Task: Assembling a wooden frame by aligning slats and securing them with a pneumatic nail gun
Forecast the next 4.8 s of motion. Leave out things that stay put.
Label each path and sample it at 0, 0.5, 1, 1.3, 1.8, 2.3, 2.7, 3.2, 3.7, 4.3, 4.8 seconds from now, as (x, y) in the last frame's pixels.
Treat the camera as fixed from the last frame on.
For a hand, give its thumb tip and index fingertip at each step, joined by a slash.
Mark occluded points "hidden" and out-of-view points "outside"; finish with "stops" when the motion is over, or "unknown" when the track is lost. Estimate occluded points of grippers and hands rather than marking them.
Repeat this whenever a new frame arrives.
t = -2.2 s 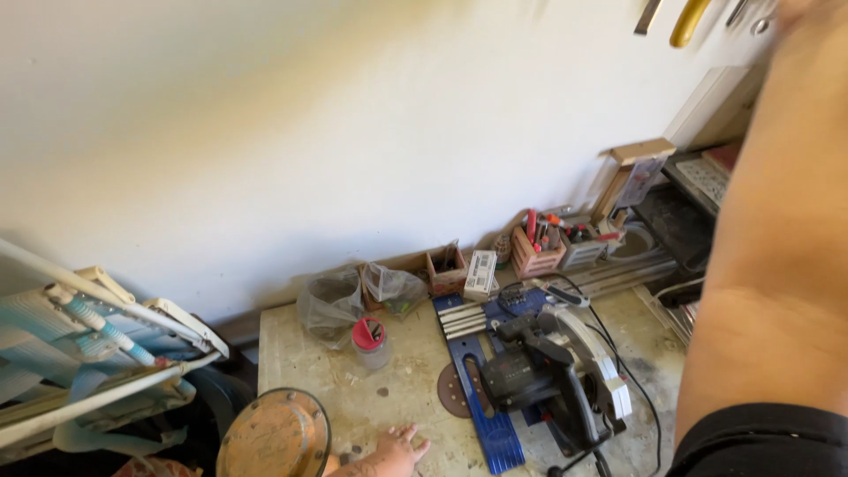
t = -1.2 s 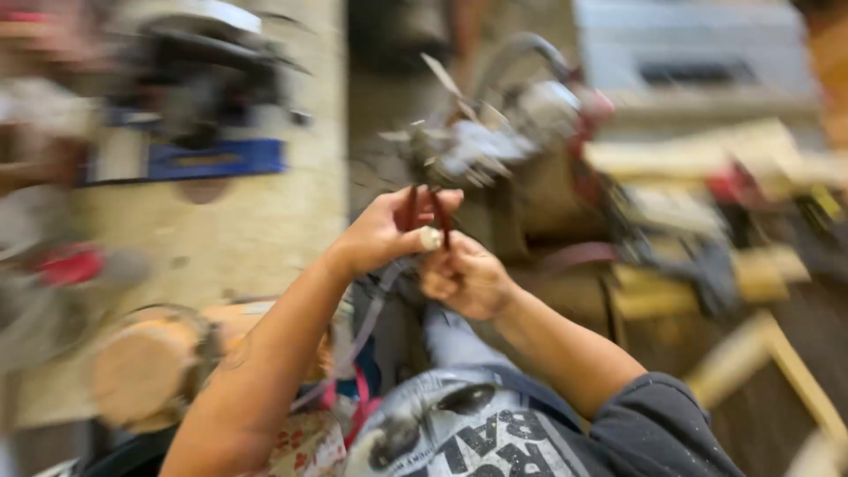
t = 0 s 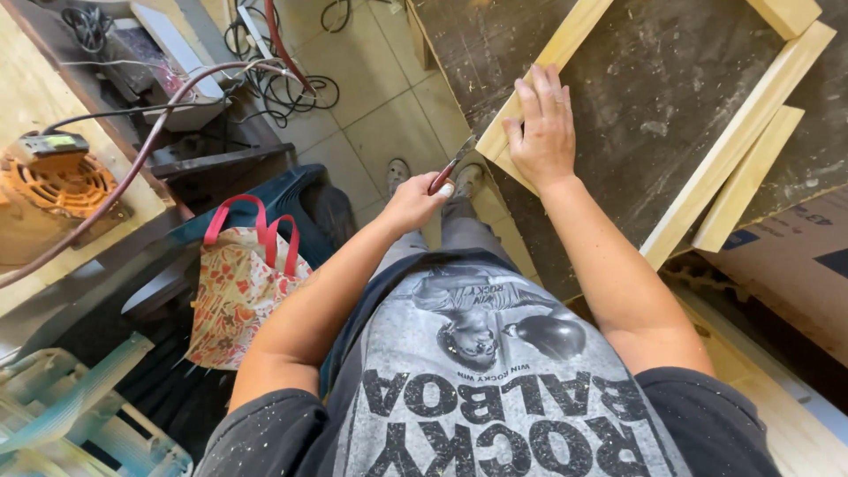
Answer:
red-handled cutting pliers: (453, 164) (456, 162) (456, 162) (451, 151) (443, 162) (416, 154) (433, 176) (448, 177) (417, 176) (447, 178) (448, 180)
long pine slat: (556, 56) (549, 55) (552, 55) (550, 48) (539, 61) (546, 51) stops
left hand: (447, 188)/(446, 195) (458, 190)/(434, 183) (442, 185)/(426, 181) (433, 183)/(422, 172) (421, 189)/(418, 180) (411, 158)/(391, 151) (425, 189)/(426, 161) (439, 194)/(429, 194) (418, 168)/(399, 170) (437, 194)/(429, 194) (440, 198)/(427, 199)
right hand: (508, 118)/(516, 84) (497, 113)/(520, 68) (498, 118)/(520, 74) (497, 106)/(515, 70) (466, 53)/outside (468, 53)/outside stops

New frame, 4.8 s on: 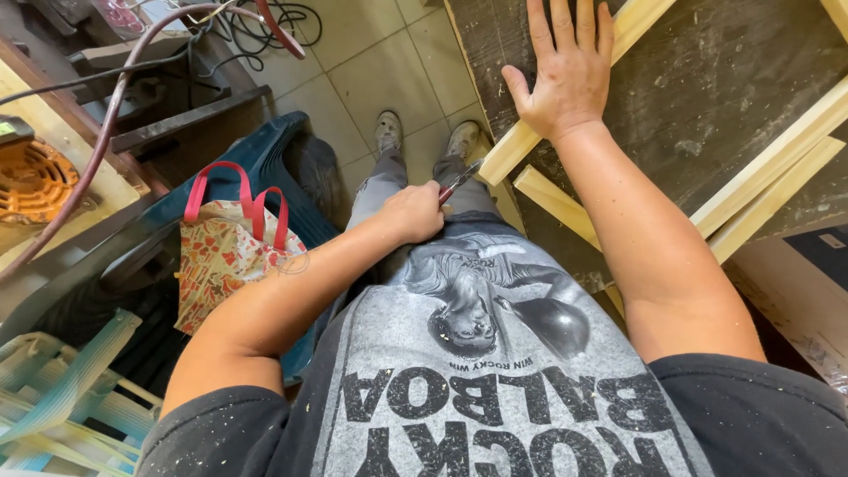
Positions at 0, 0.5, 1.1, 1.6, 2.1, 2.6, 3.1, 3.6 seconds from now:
red-handled cutting pliers: (458, 183) (425, 163) (460, 182) (458, 109) (476, 65) (495, 16) stops
long pine slat: (591, 64) (593, 66) (592, 62) (603, 59) (578, 81) (578, 77) (580, 84) (579, 87)
short pine slat: (562, 207) (562, 207) (562, 207) (562, 207) (585, 213) (595, 221) (586, 219) (587, 221)
left hand: (450, 209)/(435, 205) (418, 173)/(397, 169) (452, 205)/(438, 203) (447, 138)/(432, 127) unknown
right hand: (505, 65)/outside (505, 66)/outside (507, 64)/outside (514, 61)/outside (528, 205)/(571, 178) (532, 196)/(559, 172) (521, 182)/(545, 169) (522, 182)/(542, 169)

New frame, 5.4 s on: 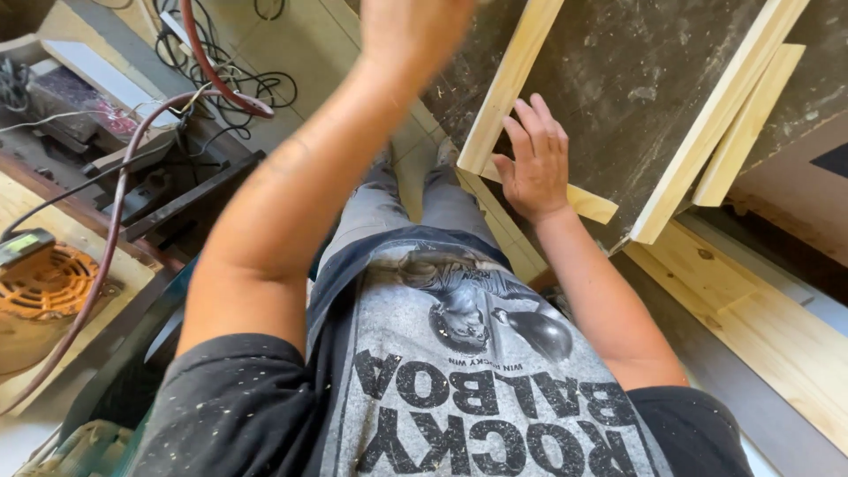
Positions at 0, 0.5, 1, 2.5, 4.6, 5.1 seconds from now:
long pine slat: (517, 64) (517, 68) (517, 55) (524, 50) (545, 45) (545, 45)
short pine slat: (550, 191) (542, 187) (538, 187) (535, 173) (570, 187) (572, 172)
grey pneumatic nail gun with red hose: hidden hidden (137, 38) (321, 69) hidden hidden
right hand: (492, 162)/(503, 120) (486, 150)/(484, 121) (495, 145)/(484, 122) (492, 149)/(491, 127) (516, 188)/(531, 155) (512, 174)/(526, 148)

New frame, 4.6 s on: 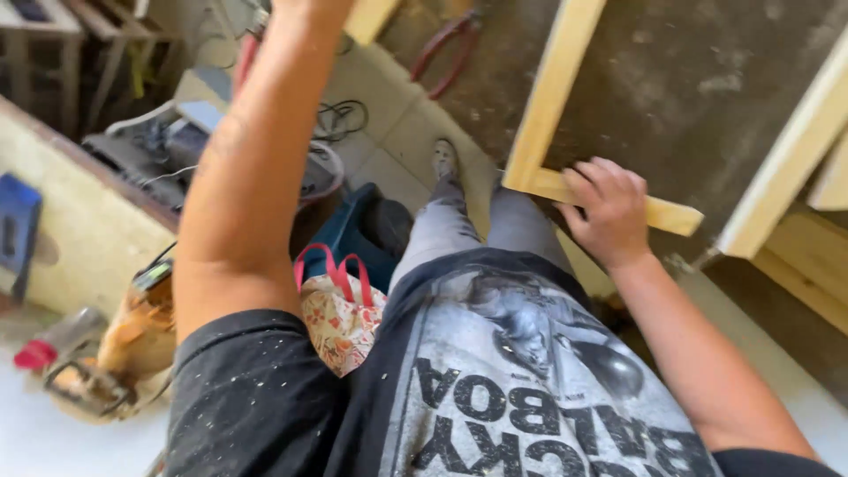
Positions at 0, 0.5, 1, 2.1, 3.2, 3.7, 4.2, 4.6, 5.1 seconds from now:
long pine slat: (556, 73) (556, 73) (556, 73) (552, 76) (558, 60) (545, 68) (556, 55) stops
short pine slat: (612, 201) (611, 187) (608, 195) (607, 210) (615, 203) (632, 196) (640, 179) (603, 163) (595, 178)
long pine slat: (798, 139) (798, 139) (798, 139) (798, 139) (820, 115) (795, 135) (817, 147) (826, 175) outside
right hand: (556, 205)/(565, 171) (547, 191)/(559, 165) (535, 202)/(558, 167) (523, 199)/(538, 172) (687, 250)/(779, 220) (715, 236)/(767, 227) (747, 257)/(777, 227) (790, 283)/(807, 238) (836, 339)/outside

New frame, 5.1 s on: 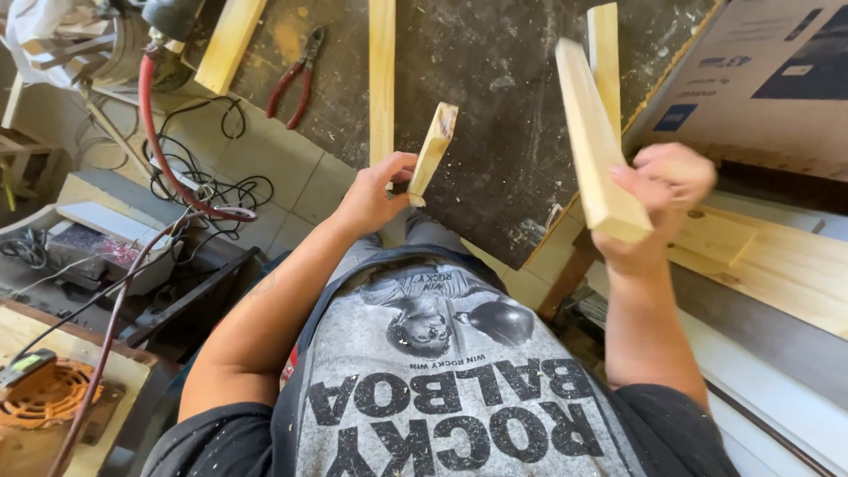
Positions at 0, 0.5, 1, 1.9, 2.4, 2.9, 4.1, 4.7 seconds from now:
short pine slat: (432, 152) (439, 162) (455, 181) (456, 172) (423, 176) (428, 175) (414, 176) (409, 179)
long pine slat: (594, 139) (564, 181) (523, 222) (559, 224) (545, 230) (537, 225) (549, 233) (543, 237)
left hand: (414, 197)/(421, 162) (427, 206)/(436, 186) (421, 199)/(453, 186) (417, 190)/(449, 177) (431, 193)/(435, 166) (428, 190)/(431, 175) (436, 191)/(434, 155) (430, 177)/(428, 162)
right hand: (593, 198)/(607, 175) (497, 175)/(524, 159) (444, 194)/(459, 185) (451, 194)/(467, 187) (444, 191)/(449, 177) (435, 188)/(446, 178) (448, 190)/(458, 178) (450, 195)/(474, 181)

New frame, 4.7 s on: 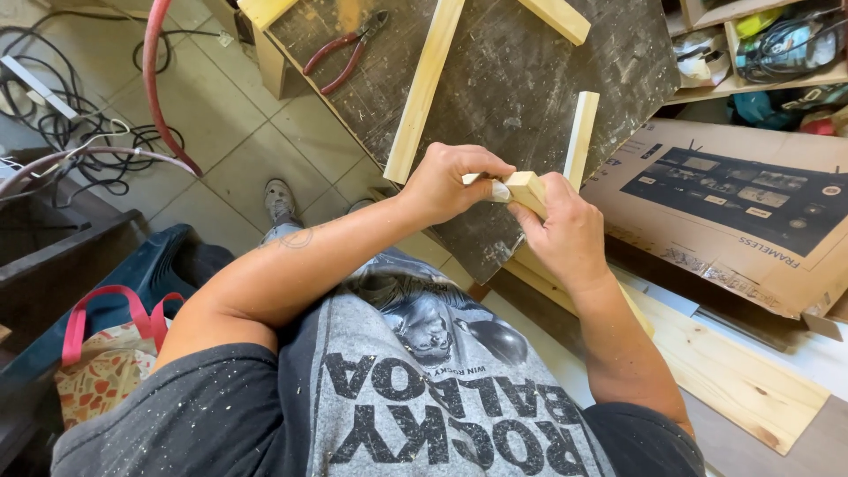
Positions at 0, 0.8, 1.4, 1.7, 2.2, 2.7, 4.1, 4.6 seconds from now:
short pine slat: (484, 180) (477, 186) (474, 184) (474, 184) (480, 184) (483, 184) (460, 183) (468, 187)
long pine slat: (586, 254) (584, 253) (583, 258) (583, 259) (583, 257) (582, 260) (593, 269) (600, 281)
right hand: (510, 203)/(535, 196) (508, 207)/(534, 199) (506, 207)/(532, 205) (508, 207)/(533, 206) (506, 207)/(533, 204) (505, 208)/(529, 199) (501, 223)/(527, 214) (498, 213)/(529, 209)

